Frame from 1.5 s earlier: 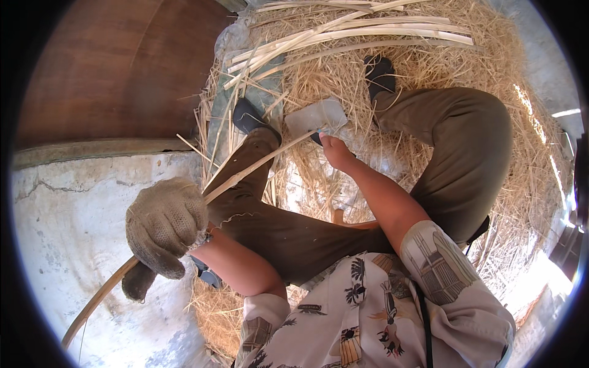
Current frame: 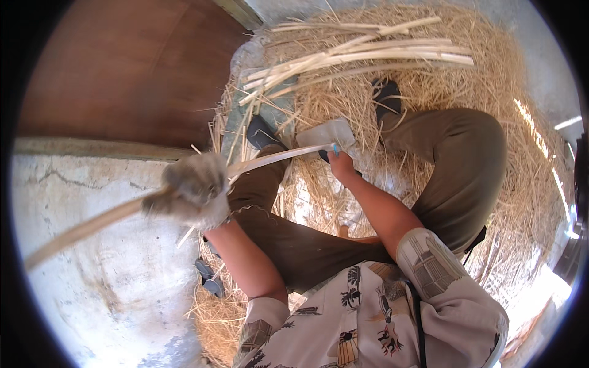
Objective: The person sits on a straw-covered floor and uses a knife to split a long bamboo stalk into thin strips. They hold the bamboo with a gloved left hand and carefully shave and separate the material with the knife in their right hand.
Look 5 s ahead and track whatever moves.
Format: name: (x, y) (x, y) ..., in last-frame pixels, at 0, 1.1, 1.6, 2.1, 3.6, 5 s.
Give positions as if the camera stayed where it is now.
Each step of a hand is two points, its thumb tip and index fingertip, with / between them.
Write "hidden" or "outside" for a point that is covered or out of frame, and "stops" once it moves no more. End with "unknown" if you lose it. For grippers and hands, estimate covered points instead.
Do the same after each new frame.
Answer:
long bamboo strip: (232, 171) (190, 188) (187, 185) (173, 206) (252, 171) (284, 168)
small blue-handled knife: (335, 148) (271, 171) (272, 166) (278, 170) (307, 156) (331, 154)
left hand: (140, 209)/(197, 200) (156, 191)/(203, 179) (151, 189)/(208, 174) (160, 225)/(216, 205) (157, 232)/(209, 210) (200, 268)/(245, 237)
right hand: (329, 151)/(334, 160) (274, 179)/(285, 196) (275, 174)/(284, 191) (280, 178)/(289, 195) (308, 157)/(308, 173) (332, 153)/(330, 164)

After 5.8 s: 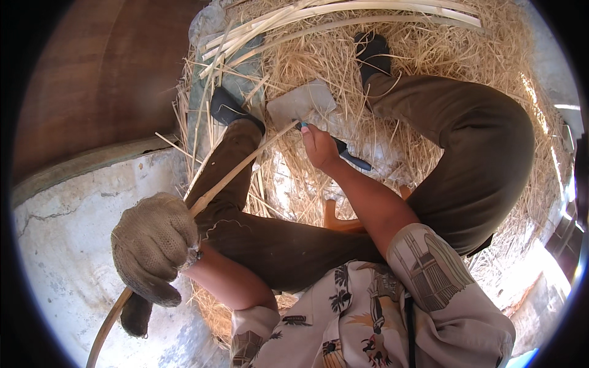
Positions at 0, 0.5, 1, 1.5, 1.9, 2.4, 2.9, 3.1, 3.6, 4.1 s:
long bamboo strip: (200, 204) (195, 202) (196, 202) (195, 198) (188, 193) (178, 184) (174, 183) (169, 184) (172, 189) (171, 205)
small blue-handled knife: (304, 126) (305, 123) (306, 120) (312, 115) (307, 123) (301, 118) hidden hidden hidden hidden
left hand: (156, 307)/(174, 295) (143, 295)/(165, 287) (133, 270)/(156, 275) (135, 318)/(161, 288) (120, 313)/(146, 274) (76, 269)/(125, 248) (75, 260)/(123, 240) (73, 258)/(122, 239) (81, 269)/(127, 247) (110, 283)/(141, 249)
right hand: (306, 128)/(308, 135) (306, 126)/(306, 135) (308, 120)/(308, 133) (314, 116)/(314, 131) (309, 124)/(307, 136) (303, 119)/(302, 132) (303, 117)/(304, 133) (305, 115)/(308, 131) (315, 120)/(319, 129) (280, 114)/(290, 131)

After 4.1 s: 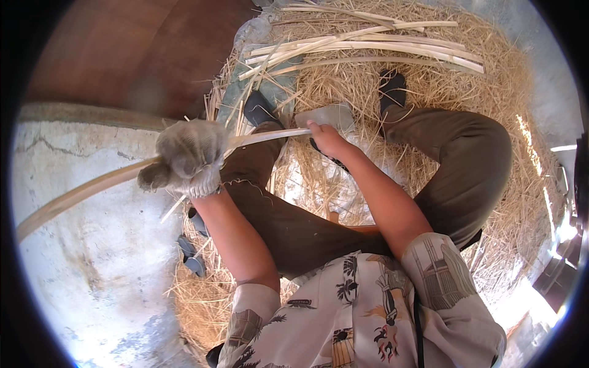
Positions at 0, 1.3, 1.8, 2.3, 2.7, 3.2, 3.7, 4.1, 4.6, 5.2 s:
long bamboo strip: (232, 143) (172, 169) (191, 187) (190, 184) (184, 188) (186, 186) (181, 176) (180, 177) (184, 177) (195, 186)
small blue-handled knife: hidden (348, 161) (291, 170) (292, 164) (290, 161) (306, 149) (311, 143) (315, 143) (317, 143) (282, 157)
left hand: (136, 193)/(179, 178) (149, 212)/(214, 178) (168, 206)/(219, 184) (174, 218)/(218, 189) (177, 171)/(201, 179) (178, 172)/(207, 181) (160, 216)/(214, 186) (157, 230)/(218, 186) (163, 238)/(220, 190) (180, 225)/(225, 193)
right hand: (309, 122)/(313, 140) (342, 196)/(353, 198) (283, 179)/(299, 193) (289, 169)/(304, 189) (291, 165)/(305, 182) (302, 158)/(313, 173) (307, 153)/(313, 163) (308, 148)/(317, 163) (314, 149)/(321, 162) (290, 164)/(297, 190)

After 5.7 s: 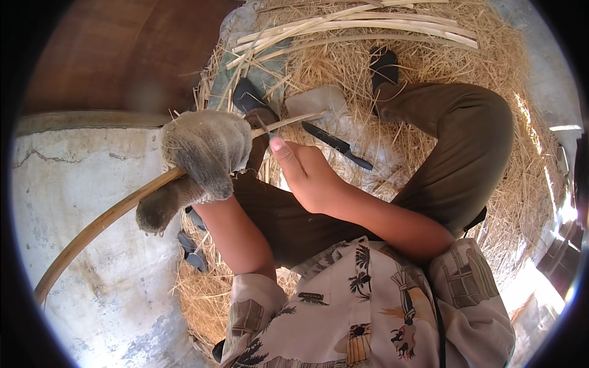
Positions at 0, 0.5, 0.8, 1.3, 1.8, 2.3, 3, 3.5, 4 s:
long bamboo strip: (173, 174) (173, 174) (165, 171) (168, 163) (172, 150) (167, 81) (184, 99) (181, 118) (184, 116)
small blue-handled knife: (271, 135) (270, 135) (280, 131) (277, 130) (287, 124) (303, 126) (285, 129) (293, 124) (291, 120)
left hand: (153, 203)/(206, 178) (162, 189)/(206, 177) (168, 175)/(204, 173) (164, 184)/(206, 165) (176, 166)/(202, 124) (199, 94)/(220, 84) (209, 109)/(219, 98) (220, 111)/(238, 108) (215, 120)/(235, 97)
right hand: (280, 137)/(291, 171) (281, 137)/(288, 168) (285, 134)/(293, 168) (281, 136)/(290, 166) (287, 126)/(302, 153) (298, 109)/(311, 139) (287, 124)/(302, 152) (292, 127)/(303, 149) (290, 122)/(302, 147)

